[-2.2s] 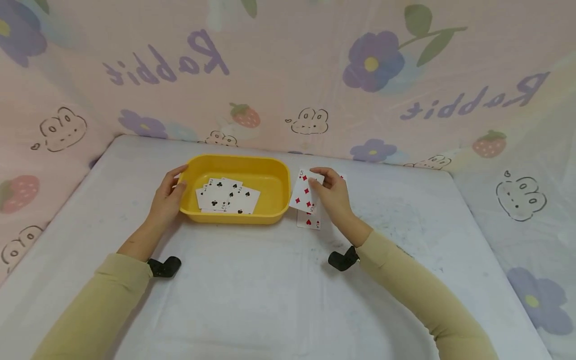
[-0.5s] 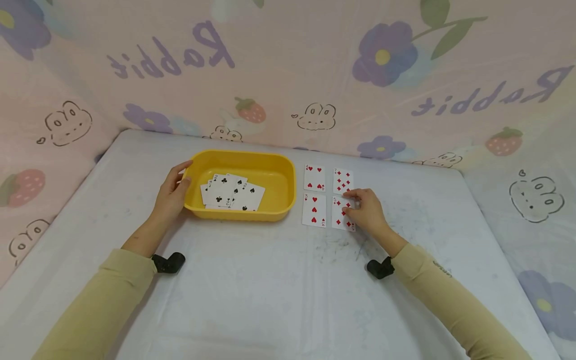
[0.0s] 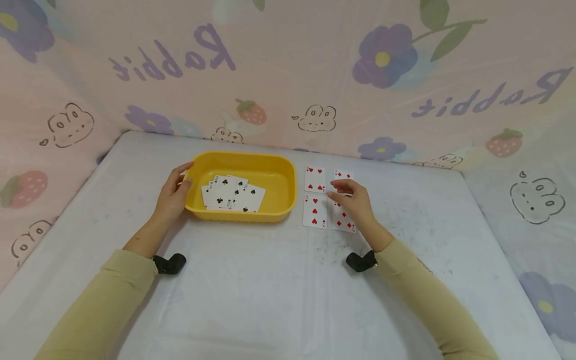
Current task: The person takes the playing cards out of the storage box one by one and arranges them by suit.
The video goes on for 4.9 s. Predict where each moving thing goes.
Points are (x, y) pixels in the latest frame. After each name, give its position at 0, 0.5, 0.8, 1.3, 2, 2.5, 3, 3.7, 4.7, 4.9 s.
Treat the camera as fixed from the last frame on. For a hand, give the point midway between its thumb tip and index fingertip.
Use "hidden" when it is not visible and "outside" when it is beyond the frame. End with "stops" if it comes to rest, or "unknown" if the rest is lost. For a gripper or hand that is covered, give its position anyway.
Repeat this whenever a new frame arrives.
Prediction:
two of clubs card: (237, 190) (237, 190) (237, 190) (237, 190) (237, 190) (223, 189) (235, 184) (276, 169) (342, 180) (350, 181)
right hand: (334, 189) (306, 173) (287, 162) (255, 164) (229, 177) (228, 188) (249, 174) (287, 152) (351, 167) (358, 169)

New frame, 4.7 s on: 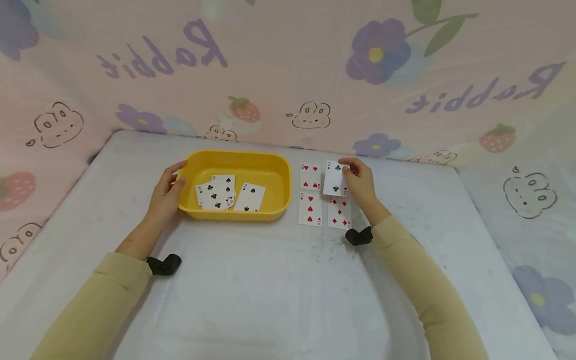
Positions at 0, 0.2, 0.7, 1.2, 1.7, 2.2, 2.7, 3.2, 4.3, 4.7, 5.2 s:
two of clubs card: (337, 178) (344, 179) (362, 181) stops
three of clubs card: (213, 196) (213, 196) (213, 196) (213, 196) (213, 196) (213, 196) (213, 196) (213, 196) (213, 194) (222, 191) (242, 184)
right hand: (345, 165) (353, 167) (370, 172) (371, 176) (363, 169) (336, 163) (299, 159) (252, 160) (210, 190) (221, 191) (252, 175)

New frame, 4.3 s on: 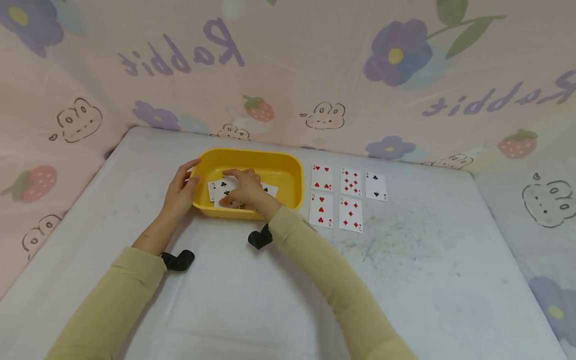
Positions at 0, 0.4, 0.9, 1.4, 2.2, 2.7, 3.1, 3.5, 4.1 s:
three of clubs card: (226, 192) (234, 189) (255, 183) (266, 168) (311, 168) (343, 183) (358, 192) (377, 210) (381, 217)
right hand: (223, 188) (234, 190) (264, 174) (276, 158) (320, 157) (352, 171) (368, 182) (385, 199) (390, 207)

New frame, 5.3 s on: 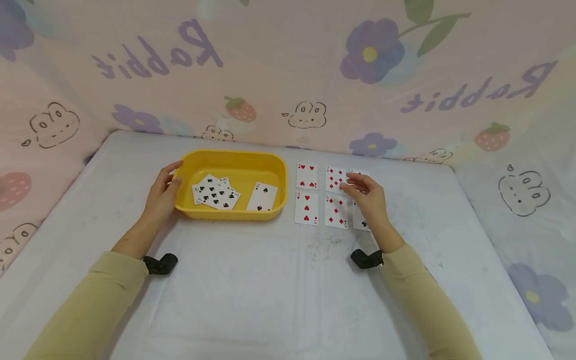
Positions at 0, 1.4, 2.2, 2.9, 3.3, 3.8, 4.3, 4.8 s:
nine of clubs card: hidden hidden hidden (223, 181) (225, 181) (246, 176) (258, 175) (283, 182)
right hand: (348, 181) (237, 163) (215, 180) (227, 186) (233, 176) (253, 172) (263, 166) (286, 172)

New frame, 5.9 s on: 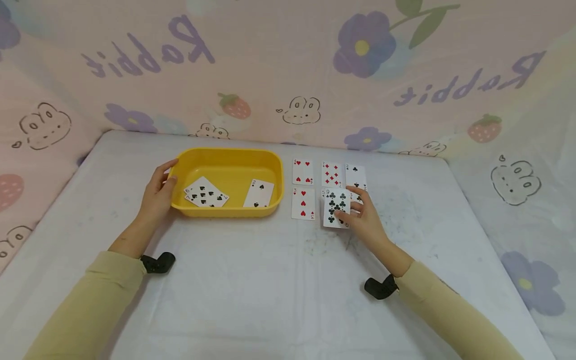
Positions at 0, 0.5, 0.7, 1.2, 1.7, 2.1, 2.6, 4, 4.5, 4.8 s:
nine of clubs card: (337, 208) (355, 231) (359, 237) (364, 246) stops
right hand: (344, 200) (362, 223) (366, 229) (371, 239) (362, 227) (324, 204) (282, 179) (196, 173) (196, 193) (207, 191)

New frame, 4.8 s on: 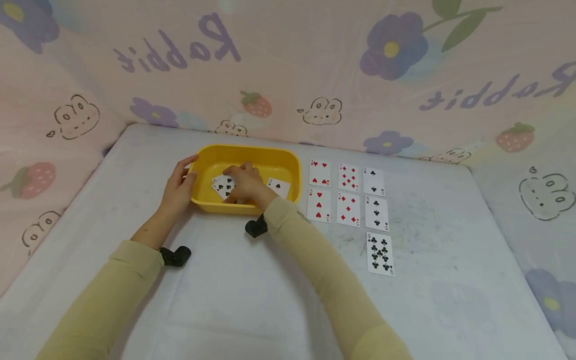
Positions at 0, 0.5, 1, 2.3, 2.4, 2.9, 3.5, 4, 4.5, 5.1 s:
eight of spades card: (232, 188) (249, 189) (259, 177) (342, 182) (351, 183) (385, 183) (402, 183) stops
seven of spades card: (220, 185) (234, 185) stops
right hand: (225, 188) (250, 179) (266, 163) (351, 166) (359, 166) (394, 165) (412, 168) (407, 176) (402, 167) (364, 155)

